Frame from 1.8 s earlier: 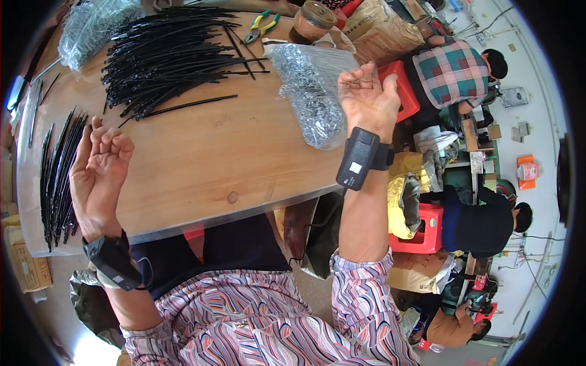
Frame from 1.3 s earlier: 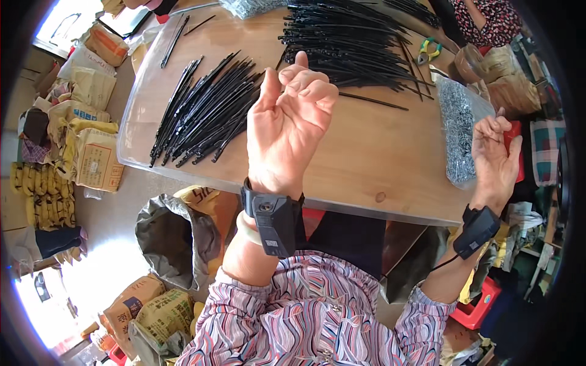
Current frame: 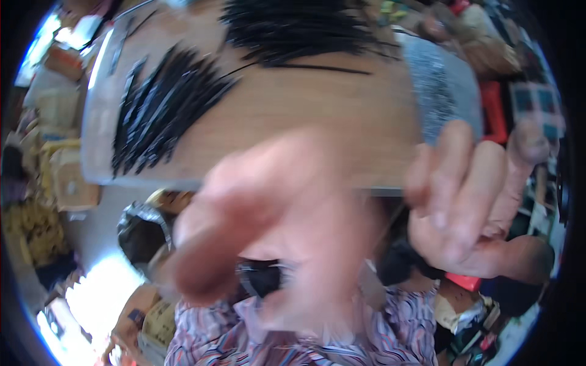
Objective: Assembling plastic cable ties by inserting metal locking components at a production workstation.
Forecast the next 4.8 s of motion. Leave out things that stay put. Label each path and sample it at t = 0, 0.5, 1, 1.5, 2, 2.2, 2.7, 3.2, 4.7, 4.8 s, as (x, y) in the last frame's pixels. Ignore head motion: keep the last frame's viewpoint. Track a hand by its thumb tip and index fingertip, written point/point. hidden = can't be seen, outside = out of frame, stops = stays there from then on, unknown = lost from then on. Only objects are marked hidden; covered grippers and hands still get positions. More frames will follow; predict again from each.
black hinged plastic rib: hidden hidden hidden (301, 76) (304, 68) (302, 73) (291, 82) (303, 154) (318, 163) (317, 163)
left hand: (240, 313)/(320, 343) outside (293, 109)/(291, 102) (247, 83)/(252, 69) (258, 89)/(263, 80) (255, 87)/(257, 79) (255, 97)/(252, 101) (307, 189)/(311, 162) (331, 195)/(334, 159) (331, 196)/(334, 159)
right hand: (530, 232)/(524, 205) (515, 207)/(497, 151) (461, 124)/(453, 95) (415, 112)/(416, 107) (412, 108)/(413, 105) (409, 109)/(409, 103) (392, 125)/(391, 116) (331, 192)/(313, 170) (339, 182)/(331, 175) (339, 181)/(331, 175)

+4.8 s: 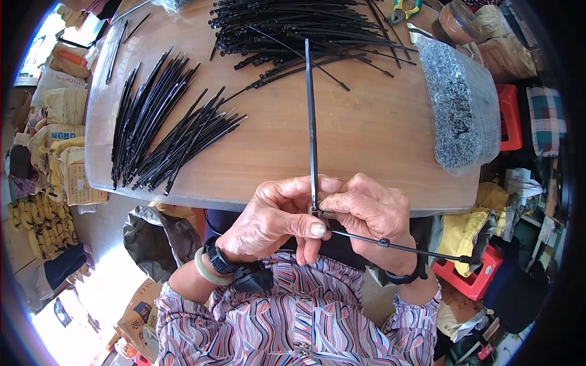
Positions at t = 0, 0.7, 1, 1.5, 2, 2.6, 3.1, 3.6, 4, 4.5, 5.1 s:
black hinged plastic rib: (314, 188) (362, 235) (336, 197) (368, 222) (205, 106) hidden hidden hidden hidden hidden hidden
black hinged plastic rib: hidden hidden hidden hidden hidden (293, 31) (310, 15) (275, 106) (271, 160) (305, 188) (306, 196)
thin metal wire spring: (325, 212) (329, 215) (334, 191) (345, 199) hidden hidden hidden hidden hidden hidden hidden
thin metal wire spring: hidden hidden hidden hidden hidden hidden hidden hidden (321, 185) (322, 201) (323, 223)
left hand: (323, 229)/(337, 181) (290, 227)/(303, 212) (294, 212)/(311, 192) (304, 217)/(334, 201) (220, 133)/(221, 108) (251, 59)/(252, 53) (268, 12)/outside (222, 169)/(225, 135) (283, 213)/(300, 180) (312, 230)/(323, 198) (298, 229)/(322, 198)
right hand: (339, 208)/(327, 204) (356, 212)/(347, 207) (367, 194)/(355, 179) (359, 200)/(358, 187) (370, 189)/(362, 176) (453, 114)/(454, 102) (441, 115)/(440, 105) (451, 135)/(448, 124) (337, 199)/(332, 187) (329, 222)/(320, 210) (345, 239)/(332, 216)

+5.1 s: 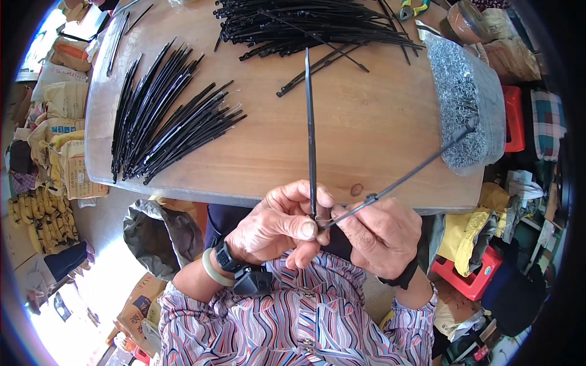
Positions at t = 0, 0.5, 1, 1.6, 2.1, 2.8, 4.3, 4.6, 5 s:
black hinged plastic rib: (313, 192) (315, 196) (370, 248) (358, 178) (190, 113) (182, 114) stops
black hinged plastic rib: (316, 68) (316, 68) (316, 68) (316, 68) (316, 68) (326, 72) (275, 186) (301, 176) (328, 171)
thin metal wire spring: (330, 220) (323, 214) (336, 208) (357, 194) hidden hidden hidden hidden hidden
thin metal wire springs, small bunch: hidden hidden hidden hidden hidden (479, 113) (406, 137) (386, 160) (399, 159)
left hand: (305, 226)/(329, 194) (310, 223)/(332, 191) (293, 219)/(318, 209) (327, 210)/(343, 194) (194, 154)/(188, 116) (285, 98)/(287, 85) (266, 207)/(270, 188) (310, 211)/(319, 170) (330, 205)/(340, 156)
right hand: (350, 236)/(339, 213) (343, 211)/(332, 204) (370, 206)/(359, 194) (380, 202)/(375, 184) (457, 174)/(465, 155) (478, 119)/(484, 115) (355, 162)/(351, 147) (377, 181)/(364, 166) (372, 186)/(361, 178)

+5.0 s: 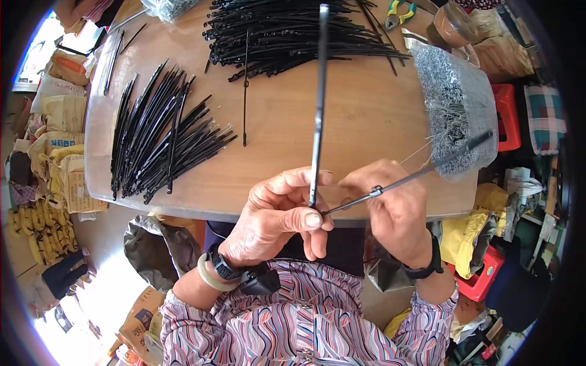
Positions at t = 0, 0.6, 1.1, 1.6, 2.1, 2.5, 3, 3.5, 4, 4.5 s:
black hinged plastic rib: (314, 188) (309, 188) (306, 201) (314, 195) (295, 193) (346, 210) (330, 172) (326, 201) (297, 185) (282, 199)
thin metal wire springs, small bunch: (385, 172) (370, 178) (373, 174) (366, 187) (367, 184) (368, 182) (410, 159) (405, 149) (372, 152) (374, 176)
left hand: (317, 220)/(326, 173) (317, 219)/(328, 166) (300, 217)/(321, 165) (318, 220)/(331, 165) (301, 218)/(312, 173) (277, 221)/(298, 202) (315, 202)/(318, 188) (283, 214)/(307, 198) (269, 202)/(278, 188) (277, 214)/(282, 208)
right hand: (359, 199)/(347, 192) (358, 192)/(353, 188) (359, 188)/(352, 179) (359, 195)/(353, 188) (361, 187)/(358, 177) (361, 202)/(346, 197) (361, 196)/(350, 182) (323, 177)/(332, 172) (377, 146)/(381, 129) (390, 170)/(390, 165)

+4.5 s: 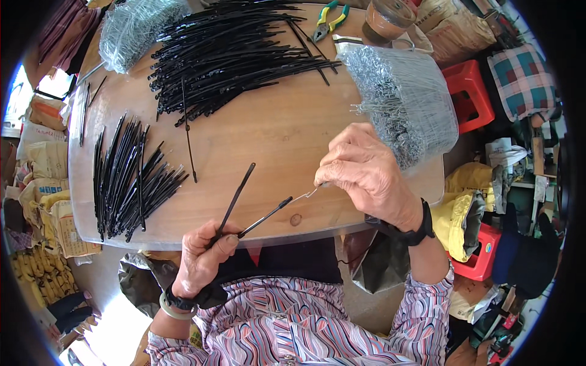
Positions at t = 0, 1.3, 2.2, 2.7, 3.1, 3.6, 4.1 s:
black hinged plastic rib: (240, 224) (151, 156) stops
black hinged plastic rib: hidden hidden (264, 222) (266, 223) (266, 230) (277, 203) (302, 242)
thin metal wire springs, small bunch: (313, 191) (319, 203) (282, 243) (281, 242) (286, 244) (284, 221) hidden
left hand: (235, 238)/(239, 233) (153, 119)/(154, 116) (268, 256)/(277, 228) (268, 252)/(281, 220) (272, 261)/(276, 237) (264, 236)/(264, 216) (253, 258)/(266, 246)
right hand: (331, 182)/(326, 178) (338, 204)/(326, 196) (295, 244)/(281, 236) (303, 240)/(281, 232) (303, 239)/(292, 233) (313, 220)/(298, 208) (292, 234)/(291, 228)

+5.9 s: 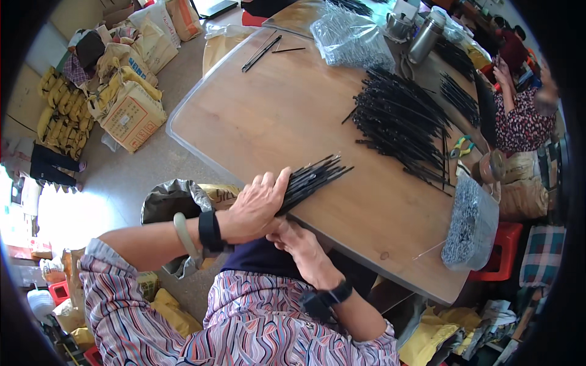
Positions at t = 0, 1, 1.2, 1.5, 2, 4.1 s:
bundle of black plastic ribs: (298, 188) (330, 163) (341, 165) (350, 175) (148, 234) hidden
left hand: (276, 218)/(285, 168) (343, 190)/(324, 122) (354, 193)/(337, 135) (341, 197)/(325, 149) (148, 222)/(149, 210) (222, 218)/(221, 207)
right hand: (275, 227)/(268, 228) (308, 213)/(319, 169) (314, 215)/(323, 185) (313, 232)/(328, 197) (231, 255)/(210, 211) (246, 253)/(235, 221)

